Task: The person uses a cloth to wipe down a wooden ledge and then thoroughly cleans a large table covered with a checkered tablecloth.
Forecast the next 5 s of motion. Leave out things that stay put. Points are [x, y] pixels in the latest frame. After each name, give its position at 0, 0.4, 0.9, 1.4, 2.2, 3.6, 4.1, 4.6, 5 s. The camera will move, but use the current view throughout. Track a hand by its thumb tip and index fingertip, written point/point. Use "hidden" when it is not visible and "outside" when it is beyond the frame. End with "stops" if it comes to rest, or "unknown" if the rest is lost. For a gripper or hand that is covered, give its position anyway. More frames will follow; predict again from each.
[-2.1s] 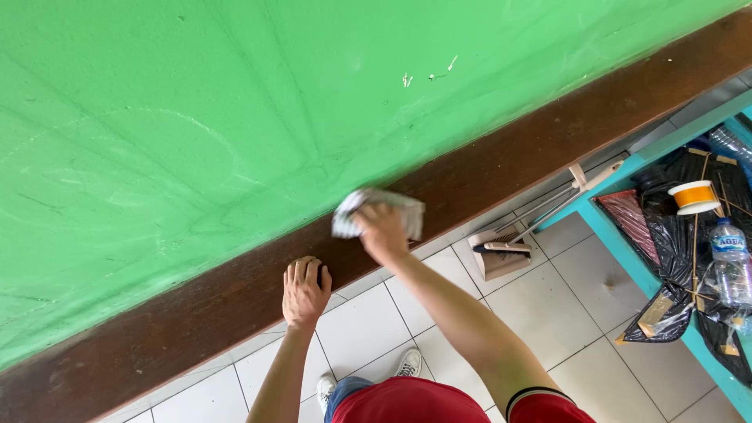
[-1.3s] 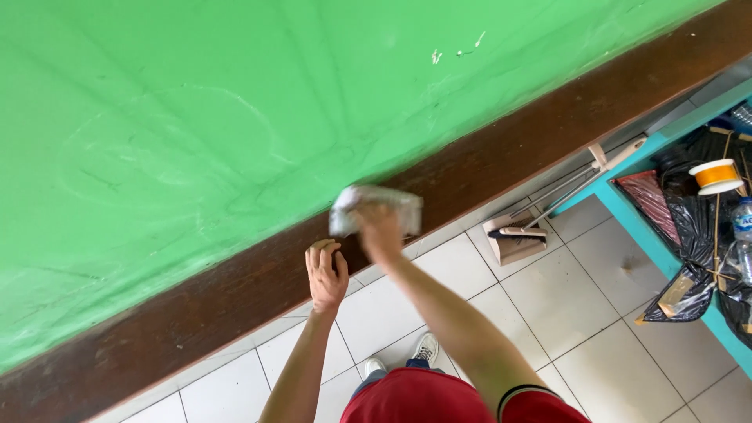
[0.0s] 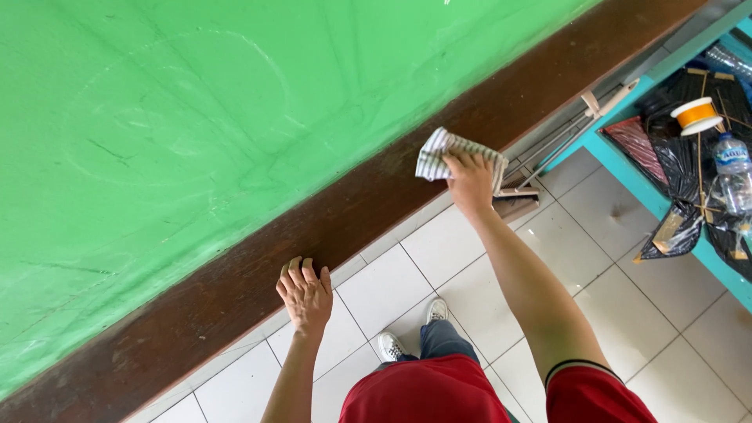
striped cleaning cloth: [461, 161] [390, 217] [492, 141] [552, 98] [553, 69] [302, 360] outside outside outside
left hand: [324, 268]/[309, 261] [323, 269]/[309, 262] [399, 212]/[389, 200] [412, 188]/[404, 178] [411, 188]/[404, 179] [313, 412]/[301, 409] outside outside outside
right hand: [450, 171]/[443, 155] [390, 239]/[371, 225] [485, 152]/[484, 143] [543, 110]/[536, 100] [542, 76]/[540, 70] [320, 350]/[303, 352] outside outside outside

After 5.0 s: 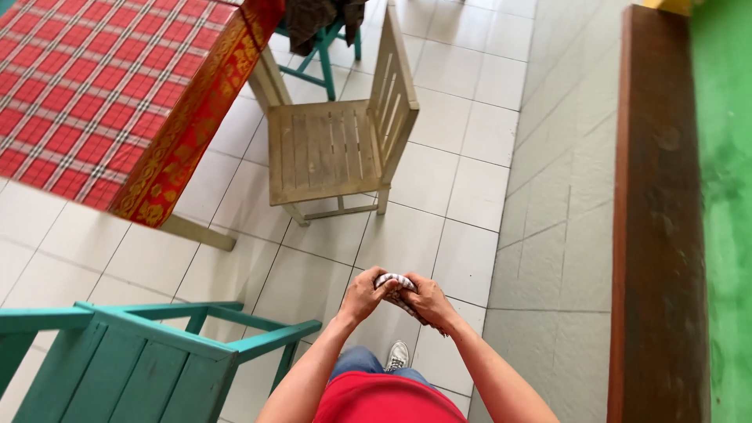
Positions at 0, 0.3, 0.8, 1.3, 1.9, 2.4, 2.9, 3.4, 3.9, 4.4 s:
striped cleaning cloth: [398, 289] [372, 257] [384, 189] [461, 150] [476, 64] [419, 12] [405, 26] [412, 33] [371, 44] [361, 50]
brown wooden chair: [338, 147] [338, 147] [338, 147] [338, 147] [336, 143] [341, 133] [341, 144] [337, 140] [304, 131] [287, 124]
left hand: [397, 281]/[389, 278] [371, 256]/[364, 249] [366, 177]/[369, 177] [426, 114]/[416, 91] [415, 114]/[409, 81] unknown
right hand: [401, 296]/[396, 291] [375, 260]/[369, 256] [388, 194]/[385, 187] [463, 147]/[463, 145] [480, 61]/[475, 62] [425, 13]/[422, 11] [411, 20]/[401, 21] [398, 28]/[398, 35] [360, 37]/[360, 42] [351, 42]/[345, 48]

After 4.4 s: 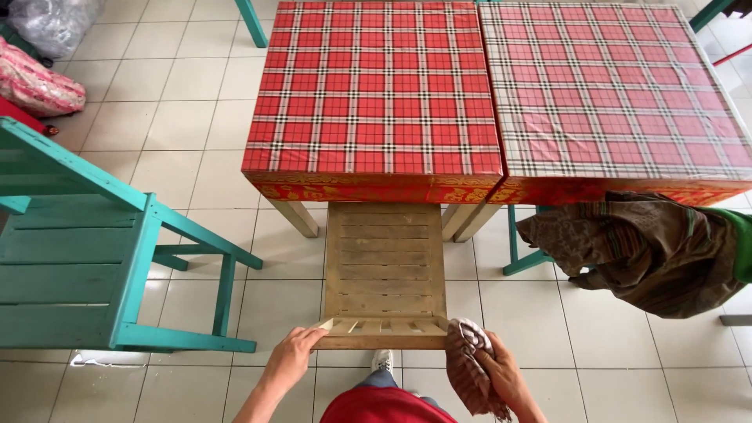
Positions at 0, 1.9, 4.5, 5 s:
striped cleaning cloth: [472, 365] [306, 220] outside outside
brown wooden chair: [385, 276] [319, 238] stops
teal wooden chair: [82, 268] [82, 268] outside outside
left hand: [305, 349]/[325, 331] [63, 344]/[76, 353] outside outside
right hand: [475, 348]/[469, 338] [306, 212]/[309, 202] outside outside

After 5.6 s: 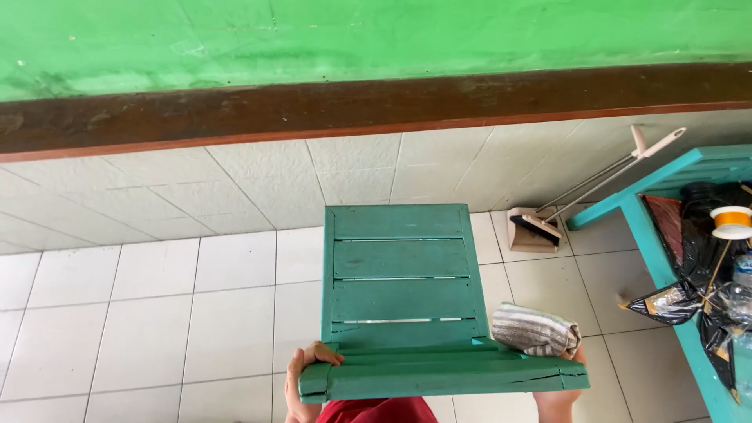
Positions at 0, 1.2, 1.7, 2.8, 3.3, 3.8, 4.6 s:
striped cleaning cloth: [535, 331] [499, 250] [539, 410] outside outside outside outside
teal wooden chair: [405, 300] [400, 239] [414, 261] hidden hidden hidden hidden
left hand: [293, 351]/[336, 368] [277, 278]/[321, 286] [452, 373]/[460, 363] outside outside outside outside
right hand: [563, 336]/[563, 317] [520, 260]/[518, 248] [545, 420]/[542, 417] outside outside outside outside

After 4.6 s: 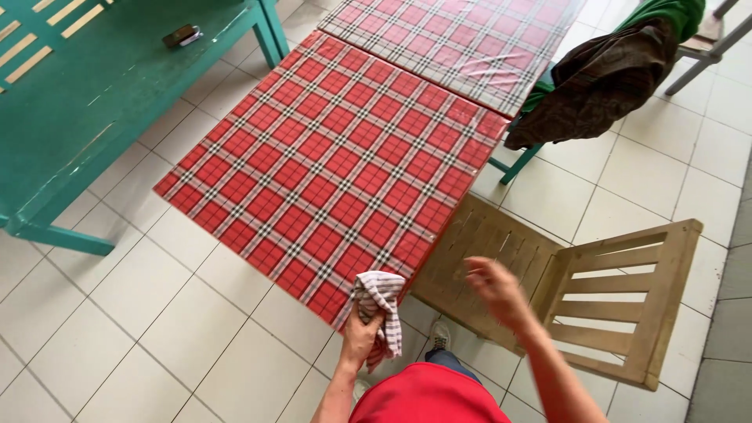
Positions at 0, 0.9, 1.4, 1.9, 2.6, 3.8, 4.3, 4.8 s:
striped cleaning cloth: [380, 309] [368, 276] [371, 279] [375, 277] [378, 241] [411, 167] [405, 184] [381, 219]
brown wooden chair: [517, 282] [522, 279] [515, 270] [509, 262] stops
left hand: [384, 311]/[374, 294] [360, 274]/[354, 271] [361, 276]/[353, 271] [365, 273]/[357, 267] [344, 267]/[337, 263] [355, 277]/[327, 271] stops
right hand: [470, 279]/[466, 263] [658, 283]/[681, 283] unknown

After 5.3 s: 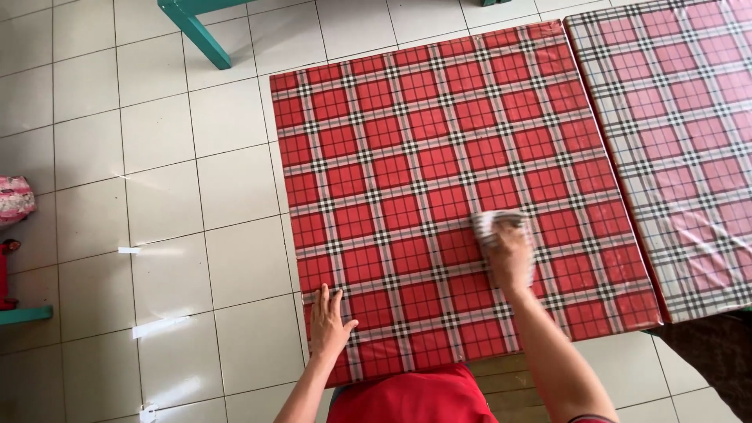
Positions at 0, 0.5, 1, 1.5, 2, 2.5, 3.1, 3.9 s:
striped cleaning cloth: [503, 241] [403, 285] [329, 293] [385, 245] [388, 212] [306, 143] [310, 105] [357, 85]
left hand: [358, 321]/[339, 289] [327, 353]/[330, 325] [263, 360]/[263, 345] [237, 302]/[240, 291] [214, 231]/[220, 227] [214, 157]/[221, 155] [239, 88]/[248, 90] [311, 46]/[319, 50]
right hand: [498, 236]/[492, 223] [400, 296]/[387, 274] [321, 300]/[309, 280] [378, 242]/[380, 223] [387, 214]/[386, 194] [287, 141]/[298, 125] [300, 101]/[308, 86] [349, 84]/[360, 62]

